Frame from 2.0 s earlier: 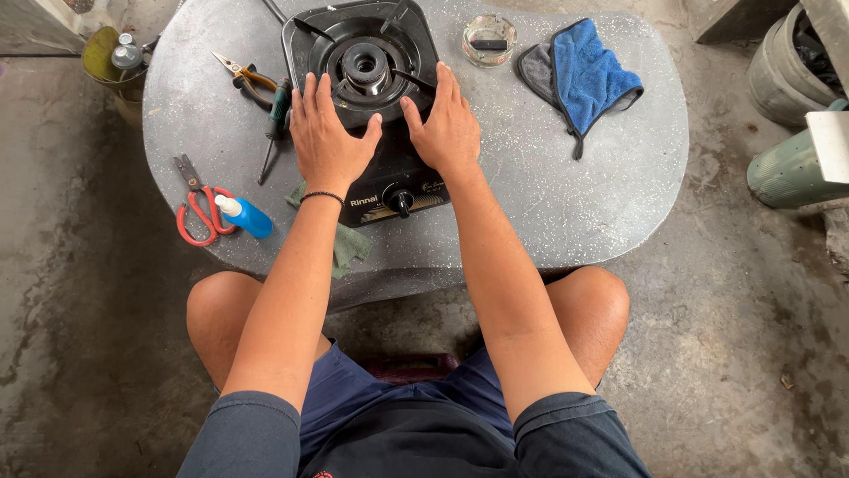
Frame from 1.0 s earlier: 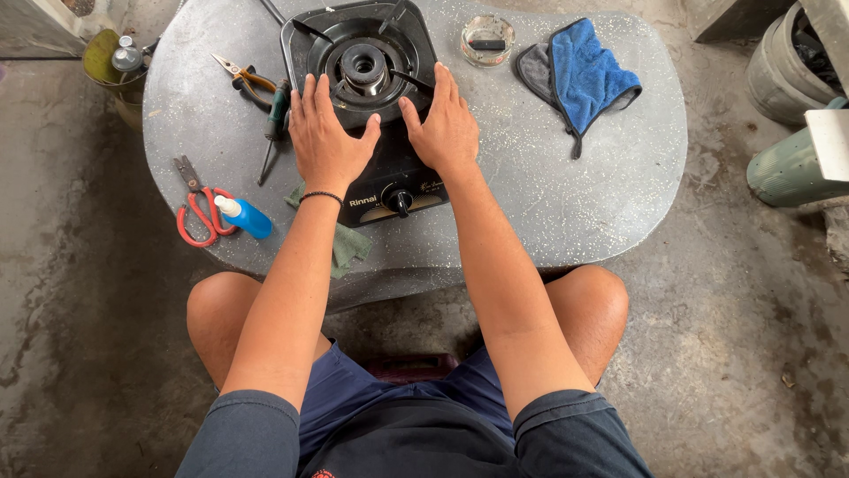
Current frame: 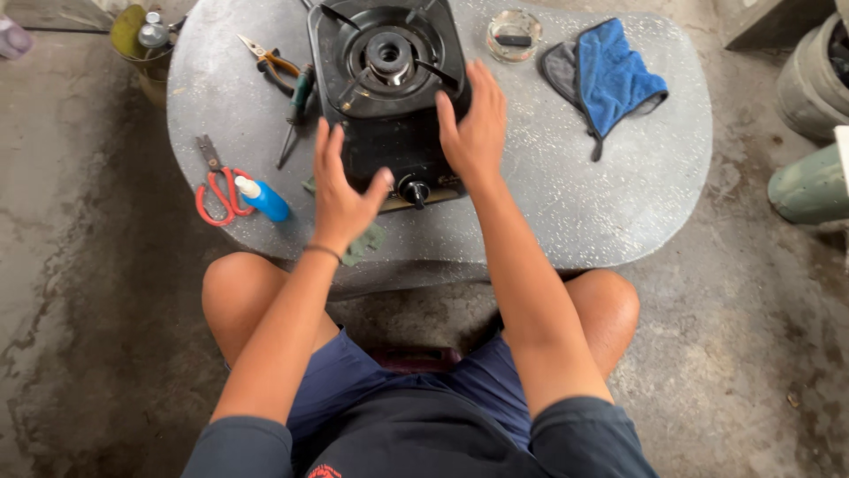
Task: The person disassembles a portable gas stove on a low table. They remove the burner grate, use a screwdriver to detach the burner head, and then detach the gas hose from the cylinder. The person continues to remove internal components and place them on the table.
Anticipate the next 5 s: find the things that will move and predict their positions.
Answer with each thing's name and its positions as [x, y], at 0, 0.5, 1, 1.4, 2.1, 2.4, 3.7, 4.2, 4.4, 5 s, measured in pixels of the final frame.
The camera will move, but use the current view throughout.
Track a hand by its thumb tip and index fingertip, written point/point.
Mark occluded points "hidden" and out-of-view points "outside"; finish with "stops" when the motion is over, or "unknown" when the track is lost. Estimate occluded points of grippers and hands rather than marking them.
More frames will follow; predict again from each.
black portable gas stove: [391, 104] [395, 99] [424, 106] [420, 95] stops
black stove control knob: [415, 193] [415, 193] [415, 193] [422, 181] [420, 174] [421, 178] [425, 185] stops
left hand: [386, 175]/[337, 127] [391, 211]/[319, 141] [399, 220]/[346, 139] [395, 213]/[337, 138] [395, 216]/[342, 143] stops
right hand: [442, 96]/[472, 63] [454, 172]/[489, 140] [466, 182]/[511, 157] [423, 208]/[437, 198] [427, 202]/[430, 195] [433, 211]/[430, 209] [428, 201]/[434, 197] [430, 202]/[435, 196] [432, 204]/[432, 193] [436, 210]/[432, 201]

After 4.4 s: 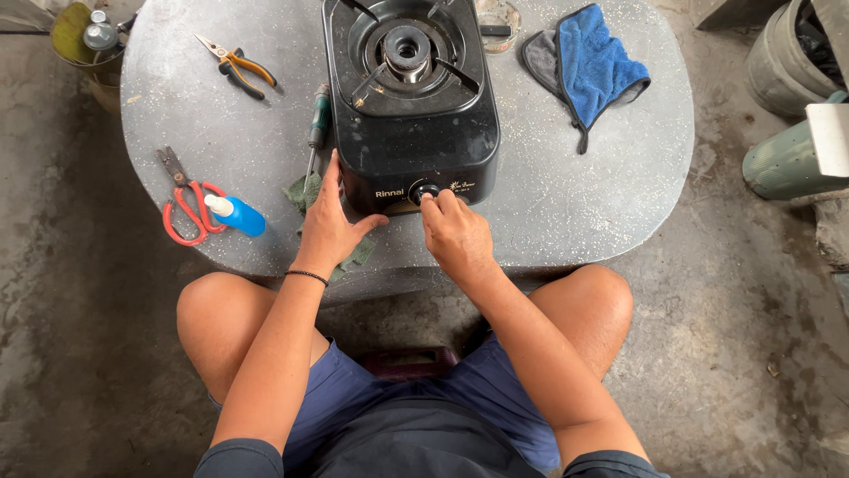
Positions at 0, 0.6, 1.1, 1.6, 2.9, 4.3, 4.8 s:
green rag: [302, 198] [302, 198] [302, 198] [302, 198] [518, 185] [542, 176] [542, 176]
black square burner grate: [406, 52] [406, 52] [406, 52] [406, 52] [406, 52] [404, 46] [406, 34]
left hand: [389, 224]/[331, 150] [389, 224]/[330, 151] [389, 225]/[331, 152] [363, 238]/[318, 173] [341, 238]/[335, 220] [355, 112]/[348, 112] [353, 99]/[347, 98]
right hand: [427, 209]/[426, 198] [431, 214]/[426, 206] [422, 206]/[429, 196] [443, 211]/[452, 208] [529, 198]/[546, 175] [458, 98]/[463, 87] [466, 89]/[468, 79]

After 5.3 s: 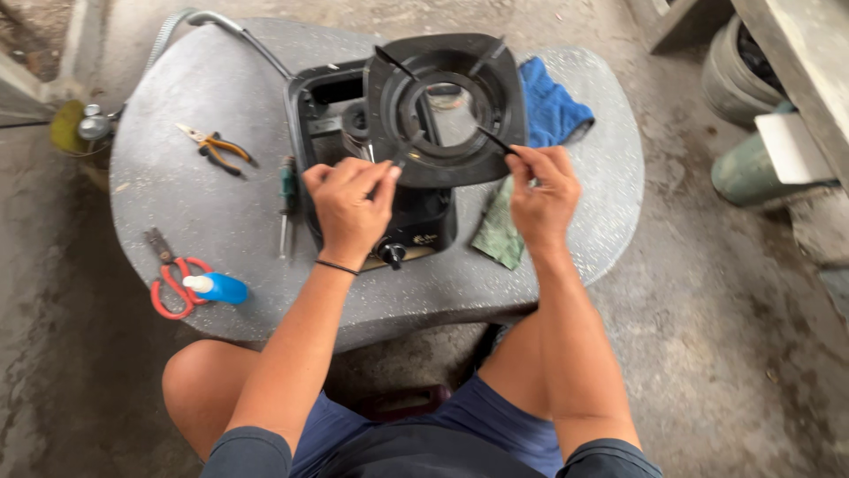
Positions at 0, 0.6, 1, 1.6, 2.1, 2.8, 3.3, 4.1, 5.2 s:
black square burner grate: [446, 110] [618, 192] [620, 201] [599, 192] [590, 200] stops
green-handled screwdriver: [288, 189] [288, 189] [288, 189] [288, 189] [288, 189] [288, 189] [264, 186] [334, 353] [496, 333]
metal screwdriver shaft: [283, 236] [283, 236] [283, 236] [283, 236] [283, 236] [281, 244] [280, 249] [412, 334] [543, 283]
left hand: [394, 169]/[389, 169] [575, 229]/[569, 229] [582, 235]/[577, 233] [562, 252]/[557, 239] [341, 233]/[341, 223] [316, 218]/[261, 190] [267, 210]/[282, 209] [319, 382]/[347, 342] [508, 350]/[493, 321]
right hand: [512, 156]/[516, 146] [673, 237]/[679, 231] [671, 242]/[676, 237] [657, 226]/[673, 215] [537, 214]/[538, 206] [519, 233]/[508, 229] [508, 231]/[502, 223] [411, 343]/[403, 331] [553, 286]/[533, 293]

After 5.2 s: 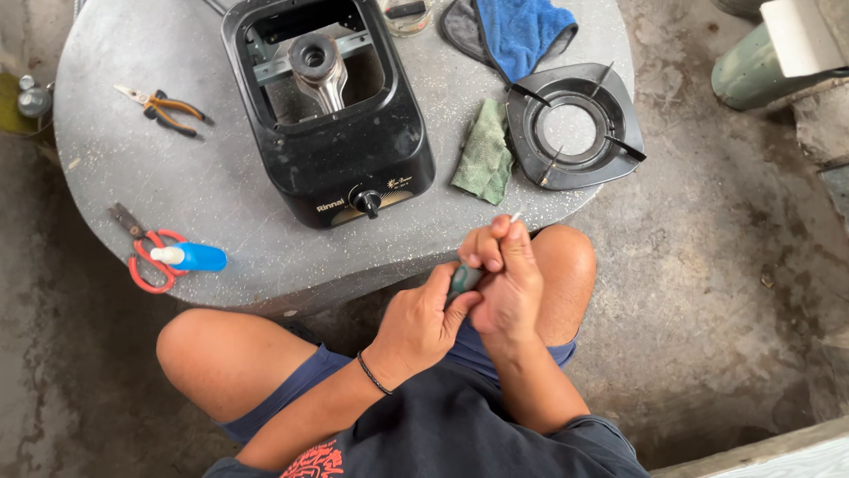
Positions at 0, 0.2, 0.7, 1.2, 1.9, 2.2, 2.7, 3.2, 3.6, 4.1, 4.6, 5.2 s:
green-handled screwdriver: [464, 279] [470, 278] [320, 231] [328, 239] [340, 244] [345, 247] [332, 250] [321, 256] [332, 258] [345, 249] [345, 233] [385, 217]
metal screwdriver shaft: [511, 222] [494, 212] [452, 187] [394, 226] [379, 240] [383, 241] [405, 209] [385, 200] [386, 199] [404, 190] [391, 180] [373, 141]
left hand: [478, 294]/[462, 266] [473, 301]/[467, 273] [337, 248]/[326, 218] [347, 255]/[333, 220] [353, 261]/[342, 224] [355, 265]/[348, 230] [352, 262]/[338, 226] [322, 278]/[305, 242] [312, 291]/[316, 257] [317, 299]/[315, 258] [315, 285]/[319, 242] [330, 241]/[322, 206]
right hand: [521, 224]/[501, 233] [530, 228]/[510, 237] [458, 206]/[443, 186] [411, 239]/[401, 224] [404, 249]/[390, 239] [402, 244]/[396, 234] [420, 200]/[414, 194] [399, 178]/[390, 175] [388, 187]/[382, 190] [401, 179]/[407, 187] [380, 195]/[377, 193] [374, 203]/[369, 165]

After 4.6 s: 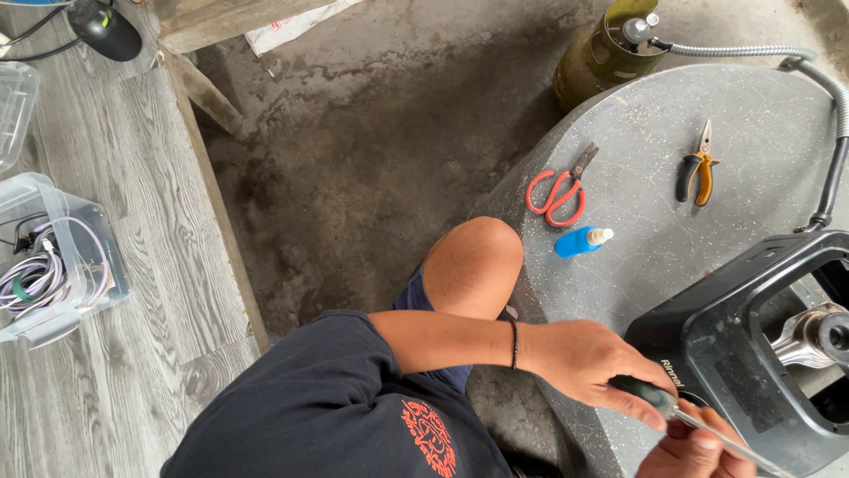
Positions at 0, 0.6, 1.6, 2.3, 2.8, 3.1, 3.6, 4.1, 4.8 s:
green-handled screwdriver: [647, 394] [680, 435] [818, 414] [817, 406] [821, 404] [833, 386] [826, 433] [829, 439] [827, 442]
metal screwdriver shaft: [730, 445] [792, 439] [830, 384] [827, 378] [829, 378] [833, 371] outside outside outside
round black burner cap: [834, 336] [834, 336] [834, 336] [834, 336] [834, 336] [834, 336] [840, 337] [826, 327] [799, 295]
left hand: [647, 427]/[667, 401] [665, 406]/[683, 378] [746, 346]/[798, 285] [744, 358]/[793, 291] [743, 360]/[787, 294] [751, 362]/[787, 294] [789, 332]/[805, 318] [778, 333]/[787, 321] [786, 258]/[783, 265]
right hand: [707, 432]/[702, 424] [715, 443]/[747, 426] [791, 418]/[817, 400] [795, 413]/[814, 395] [803, 413]/[817, 396] [803, 403]/[817, 400] [812, 424]/[834, 419] [816, 428]/[845, 429] [811, 428]/outside

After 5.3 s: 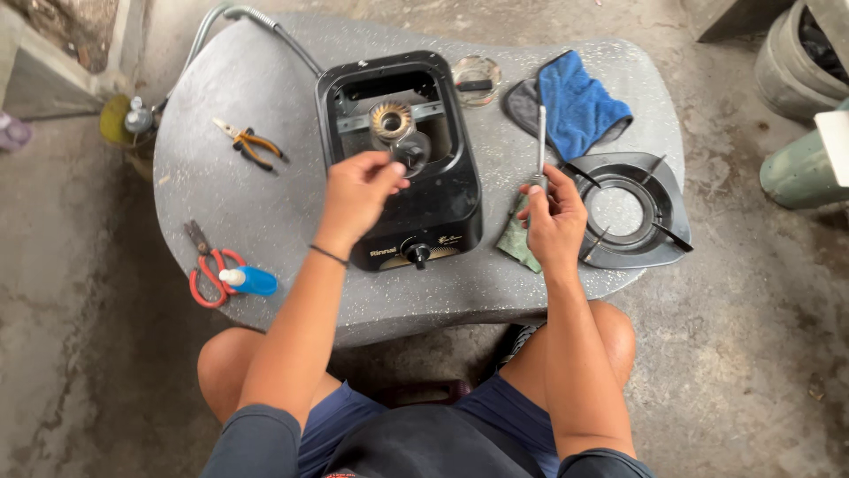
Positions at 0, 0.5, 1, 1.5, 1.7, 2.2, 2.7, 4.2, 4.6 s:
black portable gas stove: [398, 159] [398, 159] [398, 159] [398, 159] [398, 159] [398, 159] [385, 168] [357, 189] [357, 189]
green-handled screwdriver: [537, 193] [578, 200] [577, 202] [543, 187] [540, 191] [524, 194] [516, 206] [516, 206] hidden
metal screwdriver shaft: [541, 139] [592, 139] [590, 138] [541, 153] [539, 164] [521, 160] stops
round black burner cap: [410, 151] [472, 161] [516, 168] [508, 176] stops
left hand: [400, 166]/[401, 160] [520, 157]/[514, 159] [513, 179]/[506, 184] [509, 182]/[509, 176] [477, 213]/[475, 189] [368, 253]/[332, 219] [349, 262]/[317, 227] [250, 260]/[234, 245] [203, 204]/[191, 198]
right hand: [533, 186]/[538, 165] [579, 181]/[576, 169] [579, 178]/[575, 166] [529, 194]/[547, 174] [523, 201]/[546, 180] [506, 192]/[522, 177] [459, 227]/[471, 212] [486, 206]/[486, 199] [508, 180]/[508, 172]

